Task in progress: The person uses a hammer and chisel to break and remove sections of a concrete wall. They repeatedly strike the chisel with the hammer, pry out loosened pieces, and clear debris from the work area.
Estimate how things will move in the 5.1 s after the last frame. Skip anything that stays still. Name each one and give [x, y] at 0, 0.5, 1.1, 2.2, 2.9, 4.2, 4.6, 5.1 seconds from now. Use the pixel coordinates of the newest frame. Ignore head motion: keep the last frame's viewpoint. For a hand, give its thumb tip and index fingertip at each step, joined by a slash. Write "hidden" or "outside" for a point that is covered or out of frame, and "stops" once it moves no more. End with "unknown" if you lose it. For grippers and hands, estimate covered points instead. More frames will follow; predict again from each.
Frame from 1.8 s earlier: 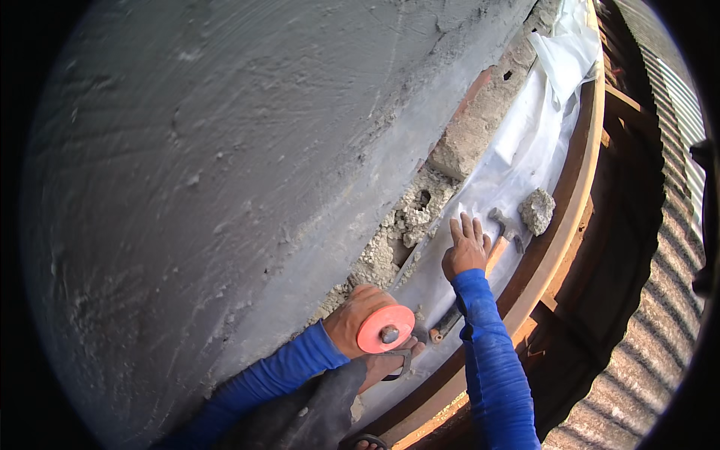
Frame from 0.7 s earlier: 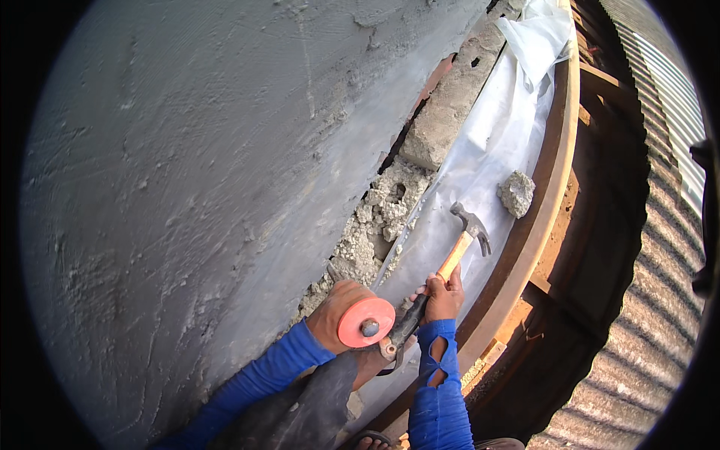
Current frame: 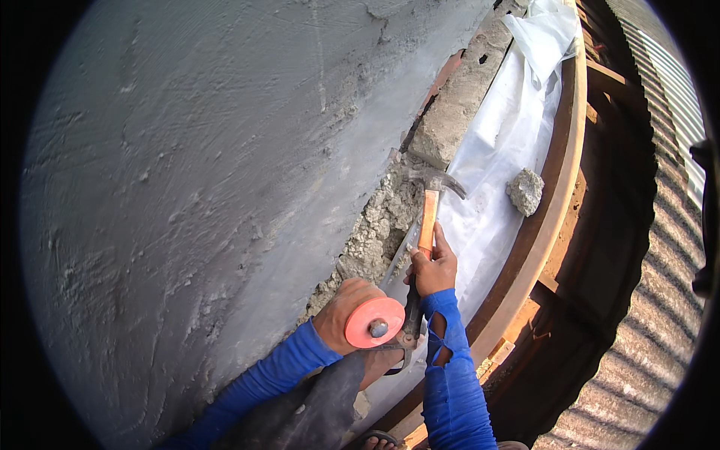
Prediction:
claw hammer with orange and black handle: [425, 244] [427, 258] [408, 302] [382, 280] [401, 273] [492, 242] [463, 237] [478, 265]
right hand: [416, 252]/[441, 225] [411, 261]/[434, 238] [402, 306]/[423, 283] [382, 294]/[396, 265] [393, 279]/[416, 250] [485, 237]/[503, 226] [455, 234]/[481, 215] [478, 266]/[492, 253]

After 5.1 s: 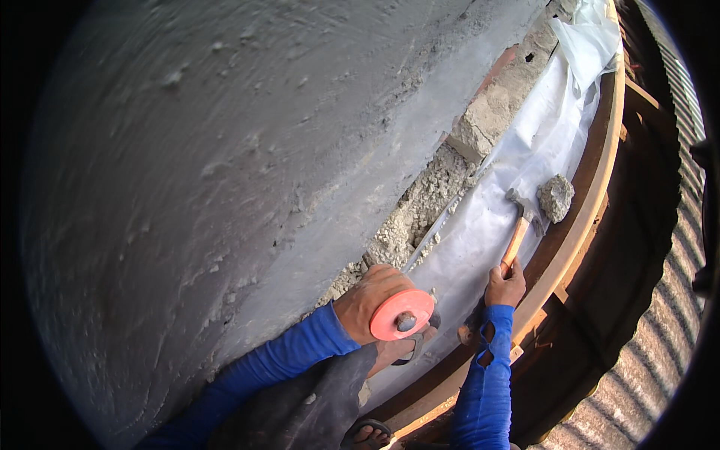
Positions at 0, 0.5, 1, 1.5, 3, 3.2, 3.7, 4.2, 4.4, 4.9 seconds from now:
claw hammer with orange and black handle: [505, 265] [502, 264] [502, 264] [502, 264] [502, 264] [502, 264] [501, 270] [504, 276] [441, 340] [443, 304]
pale angular concrete chunk: [469, 139] [470, 139] [442, 179] [425, 189] [417, 196] [413, 196] [421, 195] stops
right hand: [499, 266]/[514, 254] [465, 142]/[493, 154] [448, 179]/[459, 192] [410, 190]/[436, 188] [410, 210]/[428, 208] [404, 209]/[424, 205] [489, 278]/[508, 273] [487, 286]/[489, 279] [427, 343]/[439, 318] [421, 319]/[452, 290]

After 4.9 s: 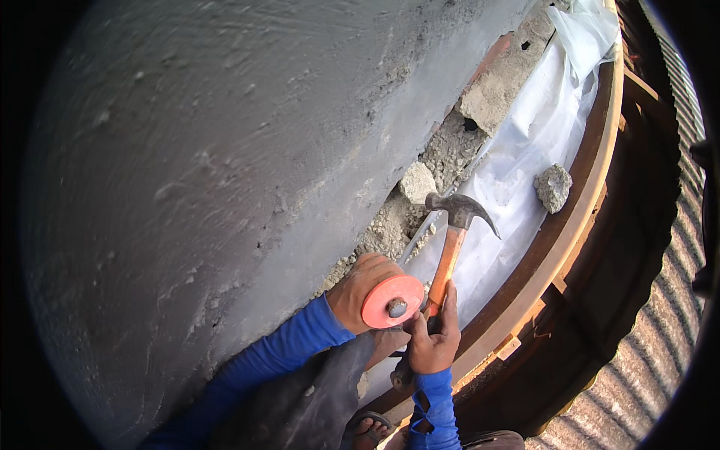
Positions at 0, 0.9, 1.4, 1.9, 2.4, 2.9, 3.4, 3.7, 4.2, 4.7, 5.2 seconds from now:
claw hammer with orange and black handle: [435, 298] [423, 285] [421, 287] [464, 275] [425, 292] [425, 260] [427, 233] [424, 242] [425, 236] [425, 249] [491, 254]
chisel with pink-orange hand guard: [393, 301] [394, 303] [393, 302] [396, 303] [394, 303] [395, 300] [396, 300] [399, 302] [396, 301] [396, 301] [401, 314]
left hand: [406, 308]/[410, 286] [404, 307]/[409, 286] [405, 307]/[410, 287] [407, 309]/[412, 288] [406, 307]/[412, 288] [405, 307]/[412, 284] [408, 307]/[411, 285] [409, 309]/[413, 287] [409, 307]/[414, 285] [406, 307]/[410, 284] [408, 319]/[417, 299]
right hand: [417, 311]/[448, 282] [404, 291]/[438, 267] [400, 302]/[430, 271] [448, 273]/[483, 248] [397, 295]/[432, 270] [409, 277]/[436, 240] [413, 257]/[437, 221] [414, 259]/[440, 225] [412, 251]/[436, 216] [418, 250]/[441, 223] [480, 256]/[498, 242]

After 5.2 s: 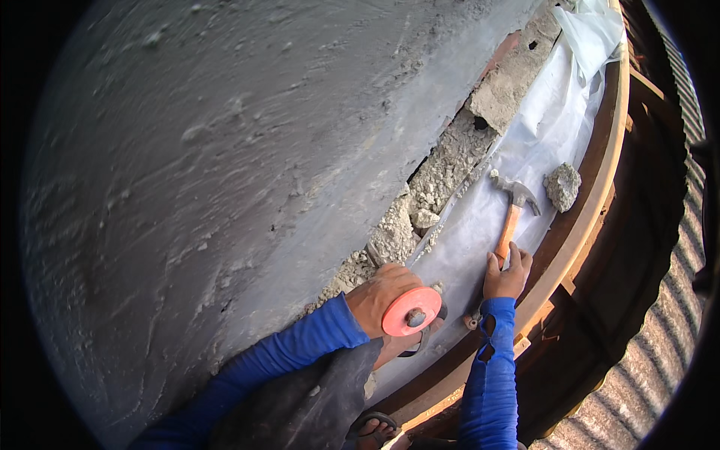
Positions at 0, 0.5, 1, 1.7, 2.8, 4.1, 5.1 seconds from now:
claw hammer with orange and black handle: [502, 251] [498, 254] [499, 254] [518, 239] [508, 233] stops
flat pale concrete shard: hidden hidden hidden [484, 104] [484, 104] [478, 99] [422, 177]
small concrete lump: [424, 218] [438, 210] [422, 222] [422, 222] [422, 222] [422, 222] hidden
right hand: [490, 255]/[508, 242] [430, 215]/[442, 204] [483, 255]/[500, 249] [508, 235]/[519, 225] [498, 190]/[515, 174] [462, 102]/[479, 106] [420, 184]/[421, 184]

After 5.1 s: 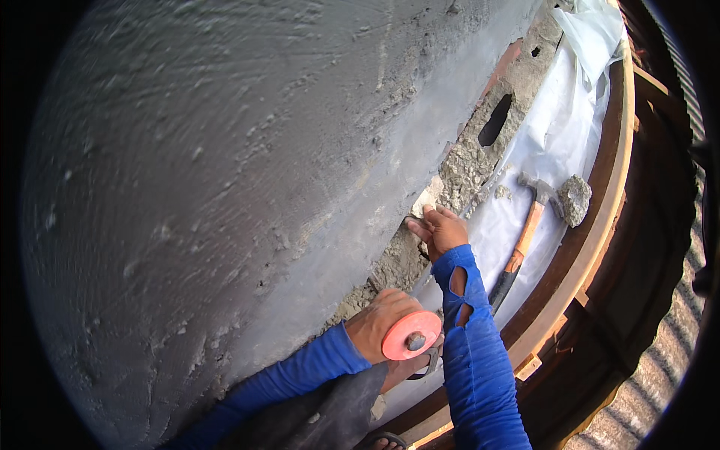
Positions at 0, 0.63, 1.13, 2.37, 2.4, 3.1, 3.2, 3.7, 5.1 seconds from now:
claw hammer with orange and black handle: [518, 256] [518, 256] [518, 256] [531, 251] [532, 253] [464, 302] [453, 272] [457, 262] [452, 264]
right hand: [427, 206]/[427, 205] [431, 181]/[429, 197] [421, 200]/[431, 188] [505, 267]/[512, 257] [505, 271]/[513, 262] [446, 296]/[448, 302] [446, 279]/[451, 288] [455, 270]/[457, 278] [451, 267]/[453, 280]

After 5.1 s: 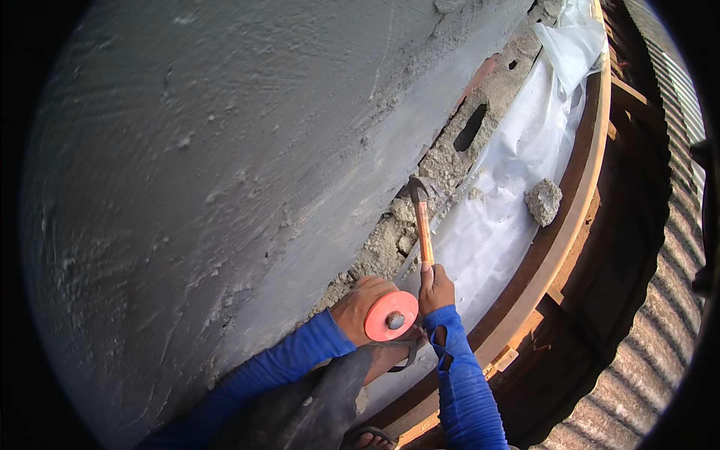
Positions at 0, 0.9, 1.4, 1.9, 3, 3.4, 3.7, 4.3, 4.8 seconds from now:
claw hammer with orange and black handle: [428, 259] [424, 259] [457, 246] [456, 244] [492, 253] [492, 246] [492, 246] [484, 251] [589, 331]
chisel with pink-orange hand guard: [391, 316] [390, 315] [388, 316] [389, 320] [389, 322] [390, 322] [391, 321] [392, 317] [345, 292]
small grey concrete pebble: [476, 195] [476, 195] [476, 195] [476, 195] [476, 195] [476, 195] [460, 197] hidden hidden
left hand: [400, 321]/[404, 302] [402, 322]/[404, 303] [398, 322]/[403, 302] [398, 325]/[404, 307] [399, 329]/[405, 312] [398, 329]/[405, 311] [398, 324]/[405, 307] [400, 323]/[408, 307] [379, 309]/[387, 271]
right hand: [428, 263]/[429, 276] [424, 260]/[424, 275] [475, 247]/[453, 255] [464, 242]/[446, 257] [491, 250]/[478, 261] [465, 225]/[480, 207] [450, 202]/[458, 191] [471, 256]/[487, 254] [564, 340]/[565, 326]

